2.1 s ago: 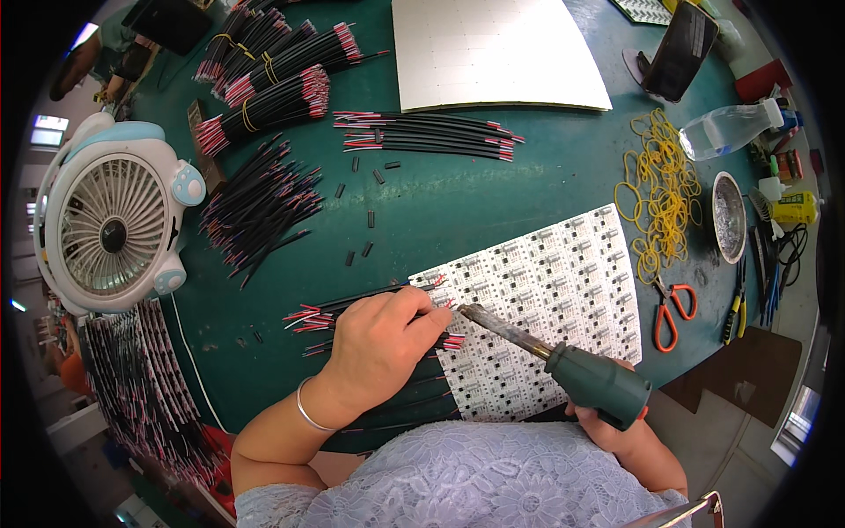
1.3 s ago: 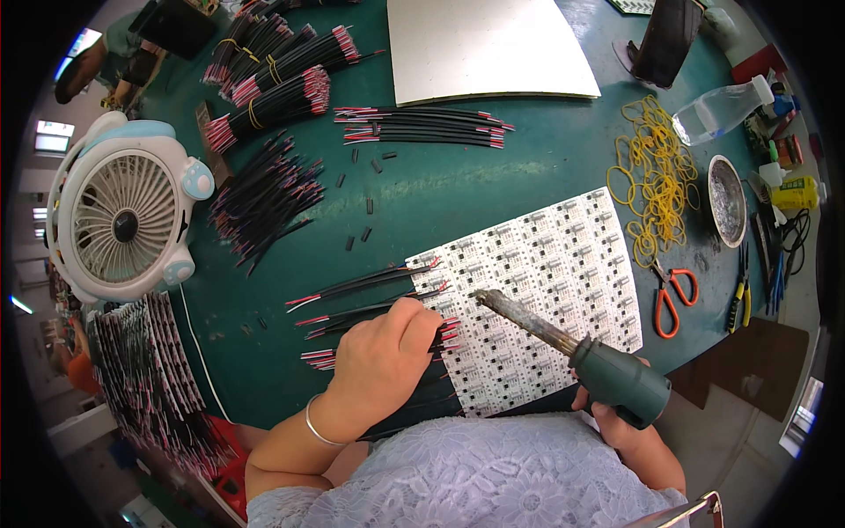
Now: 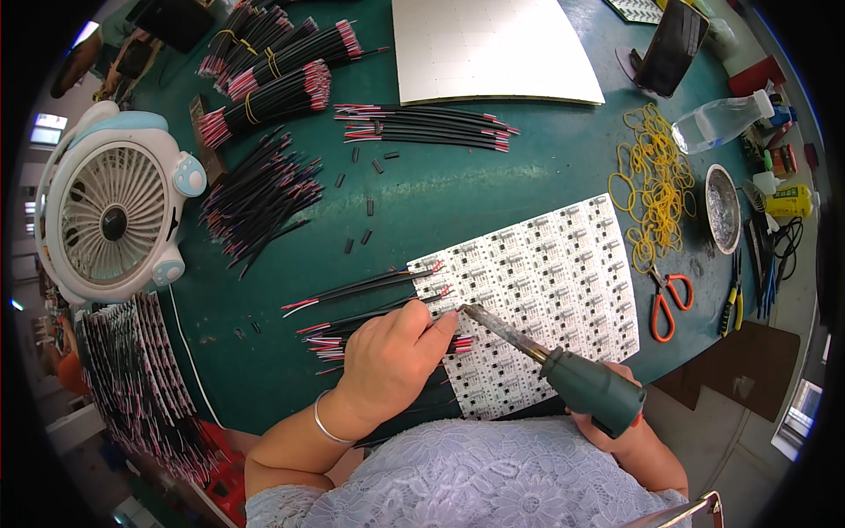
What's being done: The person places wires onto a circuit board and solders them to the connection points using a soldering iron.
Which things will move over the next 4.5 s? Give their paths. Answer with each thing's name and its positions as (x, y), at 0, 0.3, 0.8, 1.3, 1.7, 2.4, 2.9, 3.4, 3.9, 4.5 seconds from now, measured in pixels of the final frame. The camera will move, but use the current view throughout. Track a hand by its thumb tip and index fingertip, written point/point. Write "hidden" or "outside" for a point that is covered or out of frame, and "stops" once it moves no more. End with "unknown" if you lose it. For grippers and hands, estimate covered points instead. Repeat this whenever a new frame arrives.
green soldering gun: (576, 376) (589, 375) (579, 379) (585, 375) (576, 372) (589, 374) (581, 378) (634, 351) (596, 398) (591, 396)
small bunch of black wires with red and white tips: (389, 346) (388, 345) (387, 345) (387, 344) (387, 344) (386, 340) (385, 342) (384, 344) (388, 363) (396, 363)
left hand: (434, 337)/(452, 319) (435, 337)/(452, 319) (435, 338)/(451, 323) (435, 338)/(451, 320) (437, 337)/(452, 319) (430, 335)/(453, 319) (435, 337)/(452, 324) (433, 347)/(449, 330) (430, 353)/(443, 342) (436, 357)/(453, 343)
right hand: (570, 404)/(567, 383) (578, 404)/(575, 382) (572, 410)/(573, 381) (574, 405)/(572, 376) (569, 403)/(566, 379) (572, 409)/(571, 377) (565, 415)/(571, 379) (626, 400)/(611, 346) (575, 425)/(573, 403) (565, 426)/(574, 390)

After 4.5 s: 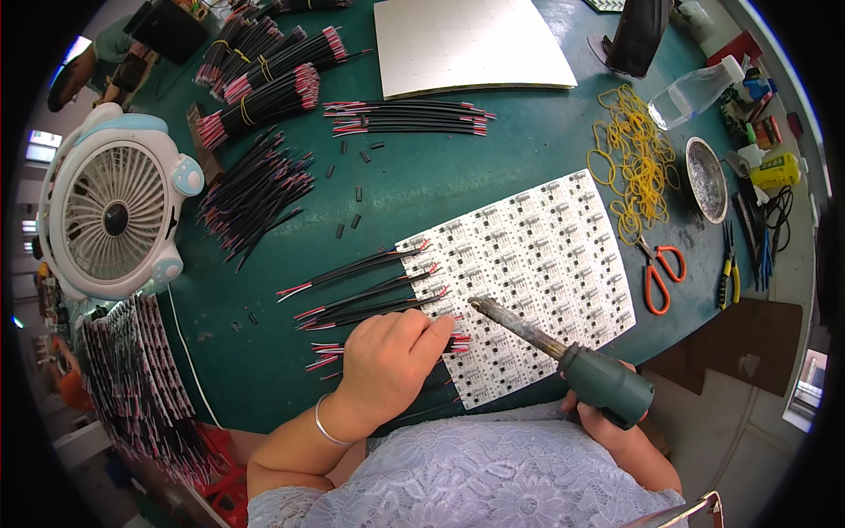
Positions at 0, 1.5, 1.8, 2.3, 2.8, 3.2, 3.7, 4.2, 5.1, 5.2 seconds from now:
green soldering gun: (590, 372) (584, 376) (579, 376) (587, 378) (578, 383) (618, 349) (592, 379) (582, 386) (576, 387) (576, 387)
small bunch of black wires with red and white tips: (388, 347) (391, 349) (391, 349) (392, 349) (390, 348) (385, 349) (387, 369) (400, 363) stops
left hand: (429, 340)/(444, 324) (436, 337)/(447, 322) (438, 336)/(448, 322) (436, 336)/(448, 323) (437, 336)/(449, 323) (431, 340)/(445, 325) (425, 362)/(440, 347) (434, 356)/(456, 339) (442, 355)/(455, 340) (442, 355)/(455, 340)
right hand: (566, 406)/(572, 368) (571, 402)/(572, 371) (570, 402)/(572, 373) (572, 405)/(572, 376) (568, 407)/(570, 378) (600, 391)/(594, 349) (573, 406)/(571, 381) (565, 411)/(564, 389) stops

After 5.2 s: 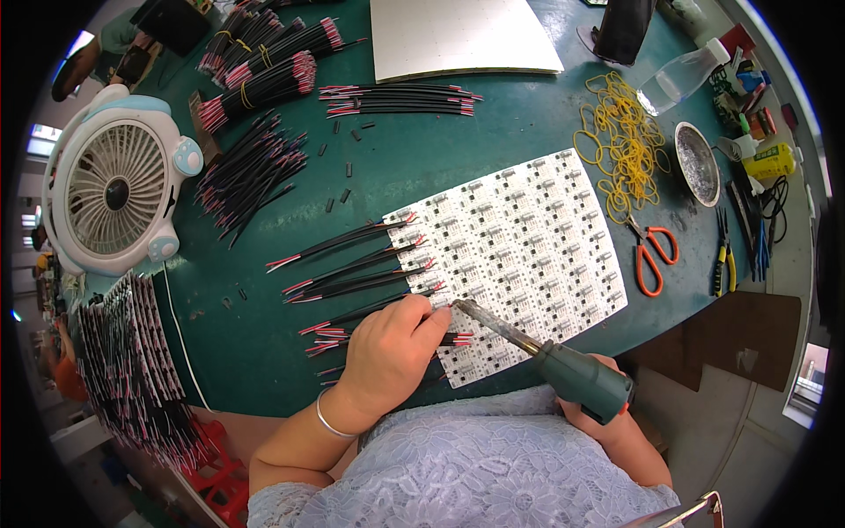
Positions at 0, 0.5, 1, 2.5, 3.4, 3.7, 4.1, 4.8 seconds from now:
green soldering gun: (568, 370) (581, 370) (571, 372) (589, 384) (570, 387) (580, 388) (577, 388) (575, 394)
small bunch of black wires with red and white tips: (388, 342) (385, 338) (387, 339) (387, 359) (396, 362) stops
left hand: (430, 332)/(443, 315) (428, 332)/(444, 318) (428, 334)/(445, 317) (425, 355)/(442, 336) (428, 355)/(449, 335) (427, 355)/(450, 335) (425, 357)/(449, 336) (431, 361)/(452, 335)
right hand: (556, 397)/(556, 374) (560, 397)/(560, 377) (559, 396)/(559, 374) (570, 403)/(567, 386) (557, 404)/(557, 390) (562, 406)/(563, 394) (562, 411)/(562, 397) (553, 424)/(563, 389)

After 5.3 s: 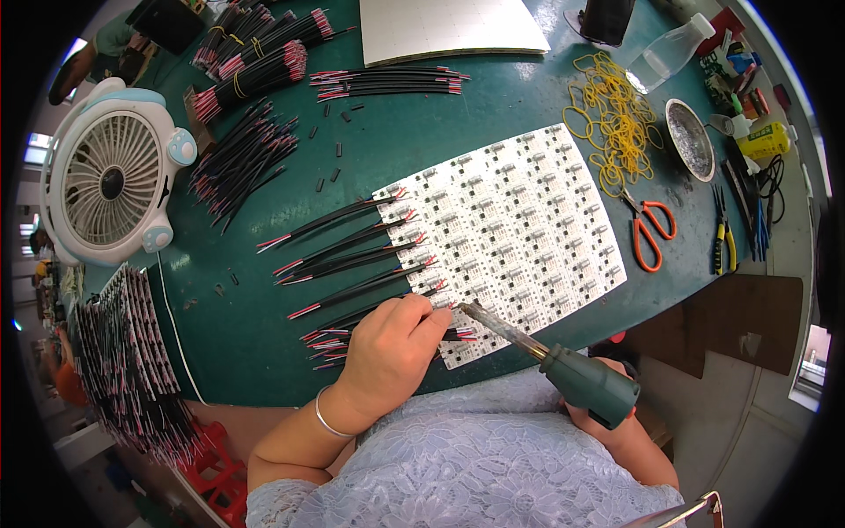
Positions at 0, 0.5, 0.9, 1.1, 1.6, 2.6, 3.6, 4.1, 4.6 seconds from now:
green soldering gun: (573, 374) (584, 376) (574, 377) (573, 377) (623, 363) (572, 383) stops
small bunch of black wires with red and white tips: (391, 341) (390, 340) (387, 341) (387, 342) (384, 362) (397, 364) stops
left hand: (422, 339)/(445, 317) (423, 333)/(445, 316) (426, 332)/(444, 319) (430, 334)/(445, 319) (425, 358)/(441, 339) (428, 358)/(450, 337) (436, 355)/(450, 340) stops
right hand: (564, 396)/(562, 380) (564, 398)/(564, 379) (563, 399)/(563, 382) (565, 399)/(564, 383) (595, 391)/(592, 369) (567, 404)/(565, 392) (572, 406)/(567, 392) (571, 411)/(569, 397) (568, 411)/(567, 397)

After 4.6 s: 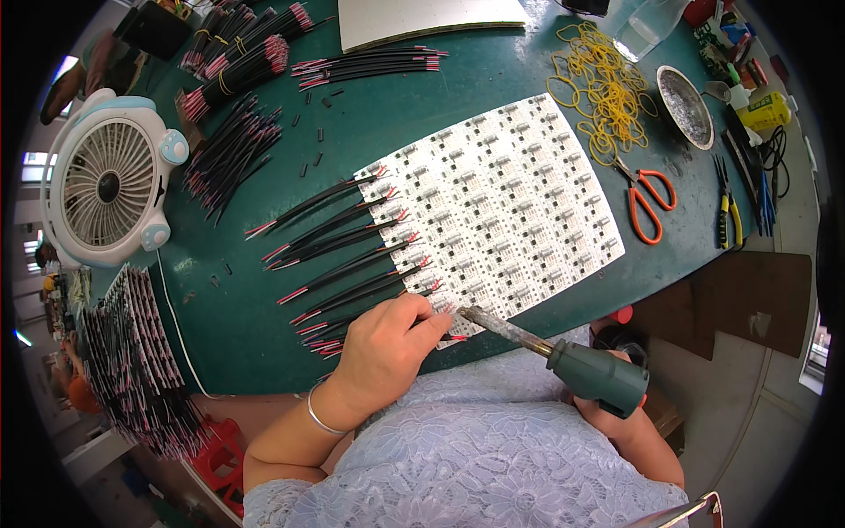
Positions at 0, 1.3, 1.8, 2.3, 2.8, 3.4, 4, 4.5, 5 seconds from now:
green soldering gun: (581, 366) (743, 169) (736, 171) (743, 164) (630, 399) (595, 385) (585, 381) (606, 384) (591, 384)
small bunch of black wires with red and white tips: (385, 343) (373, 332) (366, 342) (377, 343) (387, 352) (395, 357) stops
left hand: (428, 332)/(445, 321) (410, 328)/(430, 318) (404, 333)/(405, 323) (414, 338)/(424, 317) (424, 347)/(443, 333) (436, 355)/(447, 336) (436, 358)/(449, 335) (435, 355)/(449, 335) (430, 354)/(448, 336)
right hand: (570, 395)/(568, 380) (748, 176)/(737, 167) (748, 181)/(735, 173) (736, 205)/(748, 186) (600, 421)/(600, 377) (566, 407)/(568, 393) (564, 407)/(563, 390) (579, 411)/(576, 398) (569, 411)/(567, 392)

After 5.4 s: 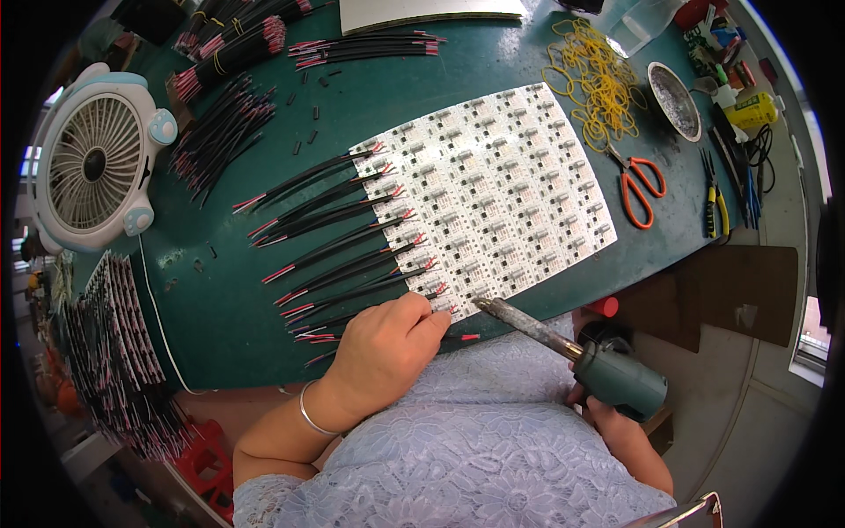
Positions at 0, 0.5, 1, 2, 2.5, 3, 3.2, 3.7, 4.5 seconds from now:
green soldering gun: (605, 368) (590, 368) (601, 364) (589, 367) (585, 368) (687, 250) (663, 194) (654, 191) (662, 195)
small bunch of black wires with red and white tips: (388, 337) (387, 339) (388, 338) (382, 334) (380, 334) (376, 332) (286, 241) (359, 55) (359, 55)
left hand: (424, 338)/(442, 321) (424, 343)/(443, 321) (425, 345)/(444, 320) (432, 335)/(443, 321) (431, 334)/(441, 324) (425, 340)/(439, 328) (299, 225)/(316, 195) (325, 79)/(341, 40) (232, 179)/(235, 151)
right hand: (574, 398)/(573, 380) (564, 397)/(564, 379) (573, 390)/(570, 371) (568, 394)/(565, 380) (566, 395)/(562, 378) (677, 296)/(655, 247) (661, 225)/(636, 195) stops

